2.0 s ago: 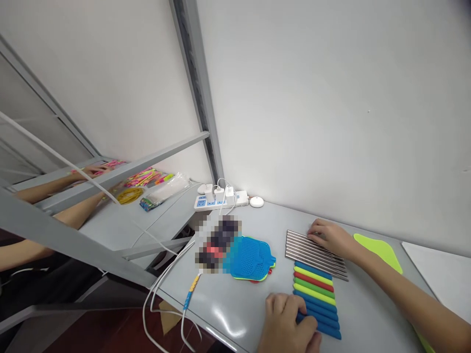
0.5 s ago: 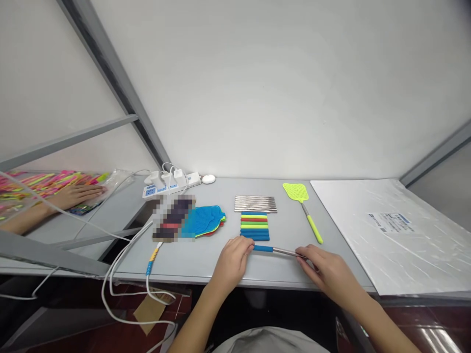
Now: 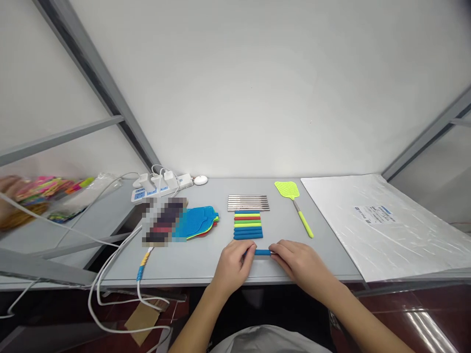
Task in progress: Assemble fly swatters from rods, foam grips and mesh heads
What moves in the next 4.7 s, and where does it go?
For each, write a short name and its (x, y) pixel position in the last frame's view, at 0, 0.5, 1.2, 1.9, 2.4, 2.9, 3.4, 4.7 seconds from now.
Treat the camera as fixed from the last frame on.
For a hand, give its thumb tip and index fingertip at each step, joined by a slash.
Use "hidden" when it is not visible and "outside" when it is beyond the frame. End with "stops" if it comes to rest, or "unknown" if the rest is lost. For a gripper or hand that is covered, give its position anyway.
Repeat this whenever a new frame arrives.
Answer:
blue foam grip: (259, 252) (242, 244) (241, 238) (204, 254) (181, 267) (175, 260) (203, 255) (219, 225)
telescopic metal rod: (277, 253) (265, 246) (260, 242) (220, 238) (220, 244) (243, 237) (260, 244) (302, 218)
left hand: (252, 247)/(256, 248) (239, 230)/(241, 233) (227, 215)/(247, 226) (215, 247)/(215, 261) (215, 250)/(218, 249) (211, 248)/(212, 250) (245, 248)/(237, 252) (245, 225)/(241, 226)
right hand: (275, 256)/(271, 253) (274, 250)/(272, 253) (263, 247)/(268, 254) (226, 233)/(229, 232) (221, 242)/(226, 247) (276, 223)/(277, 226) (266, 243)/(272, 247) (308, 225)/(312, 226)

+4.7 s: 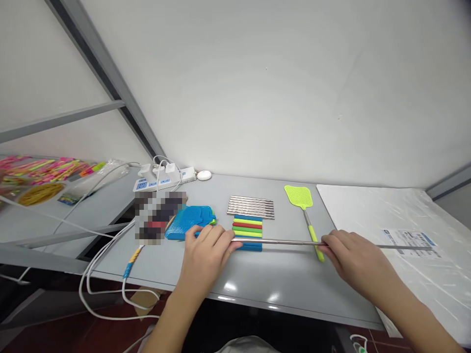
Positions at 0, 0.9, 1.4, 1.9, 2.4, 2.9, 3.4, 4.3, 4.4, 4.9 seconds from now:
blue foam grip: (210, 236) (176, 226) (144, 216) (111, 194) (155, 216) (224, 231) (232, 244) (218, 238) (208, 236) (224, 239)
telescopic metal rod: (313, 243) (300, 247) (282, 239) (260, 231) (286, 232) (332, 246) (336, 252) (319, 236) (309, 228) (312, 236)
left hand: (240, 241)/(236, 240) (242, 226)/(236, 239) (215, 213)/(211, 230) (240, 213)/(234, 229) (208, 212)/(202, 229) (252, 223)/(247, 236) (236, 229)/(232, 248) (212, 229)/(208, 248) (201, 225)/(196, 246) (214, 227)/(210, 249)
right hand: (319, 252)/(324, 252) (281, 245)/(289, 249) (300, 242)/(305, 244) (297, 241)/(304, 247) (327, 241)/(332, 242) (299, 244)/(303, 245) (290, 248)/(295, 251) (264, 243)/(269, 245) (274, 235)/(279, 237) (260, 241)/(266, 246)

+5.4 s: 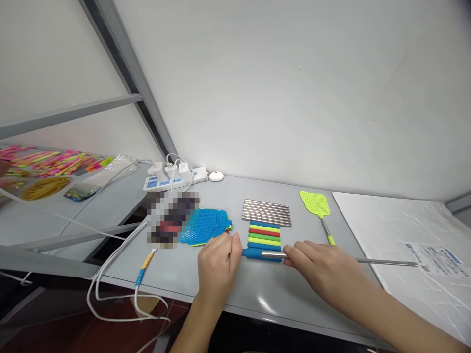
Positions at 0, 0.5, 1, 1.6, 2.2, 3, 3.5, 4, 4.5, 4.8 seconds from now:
blue foam grip: (247, 252) (247, 251) (243, 254) (215, 277) (180, 271) hidden hidden hidden hidden hidden
telescopic metal rod: (335, 258) (290, 253) (282, 254) (242, 262) (181, 244) (229, 235) (274, 216) (287, 224) (287, 228) (287, 230)
blue mesh swatter head: (206, 226) (206, 226) (206, 226) (206, 226) (208, 230) (257, 187) (331, 198) (339, 211) (342, 223) (348, 227)
left hand: (235, 239)/(231, 263) (233, 238)/(229, 261) (231, 243)/(227, 265) (228, 274)/(215, 291) (188, 251)/(197, 265) (226, 246)/(236, 260) (269, 223)/(269, 232) (277, 231)/(277, 228) (276, 235)/(276, 230) (275, 236)/(276, 231)
right hand: (292, 258)/(294, 262) (304, 255)/(305, 255) (298, 257)/(300, 259) (257, 258)/(259, 261) (195, 228)/(201, 213) (260, 180)/(258, 183) (322, 202)/(318, 212) (329, 216)/(317, 231) (326, 227)/(316, 244) (328, 229)/(317, 243)

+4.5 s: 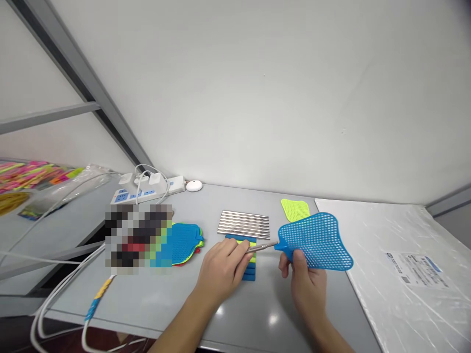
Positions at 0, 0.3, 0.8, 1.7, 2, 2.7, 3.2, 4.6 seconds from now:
blue foam grip: hidden hidden hidden hidden hidden outside outside (180, 310)
telescopic metal rod: (261, 247) (259, 250) (259, 251) (258, 275) (259, 301) (273, 293) (288, 285) (306, 281)
blue mesh swatter head: (315, 242) (320, 249) (318, 242) (308, 254) (305, 262) (302, 248) (331, 234) (451, 264)
left hand: (247, 256)/(249, 250) (245, 259)/(248, 251) (246, 258)/(249, 250) (248, 285)/(244, 289) (256, 315)/(258, 316) (272, 294)/(280, 313) (272, 304)/(268, 327) (242, 296)/(228, 300)
right hand: (296, 249)/(286, 268) (297, 252)/(287, 268) (294, 250)/(289, 271) (284, 264)/(284, 280) (279, 281)/(284, 312) (276, 280)/(279, 292) (300, 253)/(309, 270) (327, 252)/(337, 284)

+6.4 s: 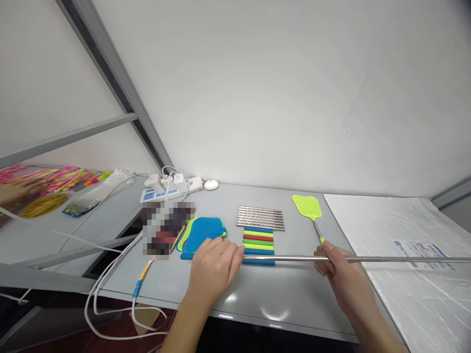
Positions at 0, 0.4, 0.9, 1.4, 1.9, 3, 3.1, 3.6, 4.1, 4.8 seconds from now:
blue foam grip: (197, 256) (188, 230) (150, 237) (177, 229) (191, 237) (228, 250) (232, 252) (233, 253) (203, 248) (207, 246)
telescopic metal rod: (346, 259) (336, 262) (307, 257) (323, 244) (334, 241) (350, 248) (353, 247) (346, 256) (300, 243) (274, 239)
blue mesh swatter head: hidden hidden outside outside hidden outside outside outside (438, 235) (371, 226)
left hand: (238, 248)/(234, 262) (301, 298)/(299, 302) (242, 240)/(236, 266) (231, 227)/(226, 247) (207, 226)/(209, 247) (205, 231)/(210, 247) (208, 233)/(214, 249) (220, 233)/(224, 256) (199, 228)/(195, 249) (197, 229)/(195, 249)
right hand: (323, 242)/(333, 271) (316, 240)/(324, 272) (322, 243)/(333, 273) (346, 231)/(354, 260) (337, 225)/(346, 251) (311, 233)/(317, 256) (311, 234)/(315, 257) (312, 239)/(319, 266) (354, 227)/(337, 250) (375, 236)/(317, 209)

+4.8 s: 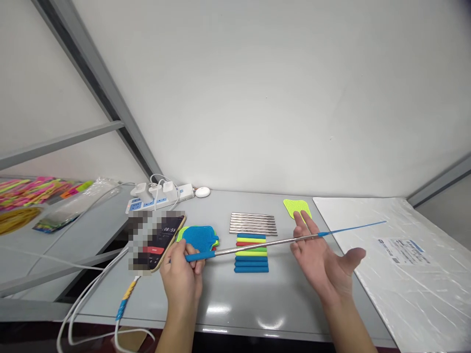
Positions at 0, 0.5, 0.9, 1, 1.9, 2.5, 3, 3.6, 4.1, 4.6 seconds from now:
blue foam grip: (199, 256) (228, 259) (266, 257) (267, 256) (309, 259) (322, 235) (325, 245) (324, 253) (311, 254) (311, 267)
telescopic metal rod: (266, 244) (298, 254) (305, 248) (304, 249) (316, 230) (315, 223) (318, 228) (317, 227) (305, 228) hidden
blue mesh swatter head: (355, 227) (403, 247) (369, 233) (371, 234) (334, 191) (302, 196) (314, 206) (315, 205) (301, 205) (296, 209)
lime green fly swatter: (297, 208) (297, 208) (297, 208) (297, 208) (297, 208) (297, 208) (298, 204) (301, 204) (289, 204) (281, 206)
left hand: (189, 238)/(187, 260) (222, 241)/(219, 258) (258, 245)/(257, 269) (262, 249)/(257, 273) (304, 260)/(311, 281) (313, 261)/(315, 271) (327, 267)/(324, 250) (320, 268)/(319, 250) (312, 269)/(307, 253) (251, 273)/(252, 273)
right hand: (359, 236)/(307, 212) (359, 246)/(348, 233) (334, 240)/(317, 229) unknown

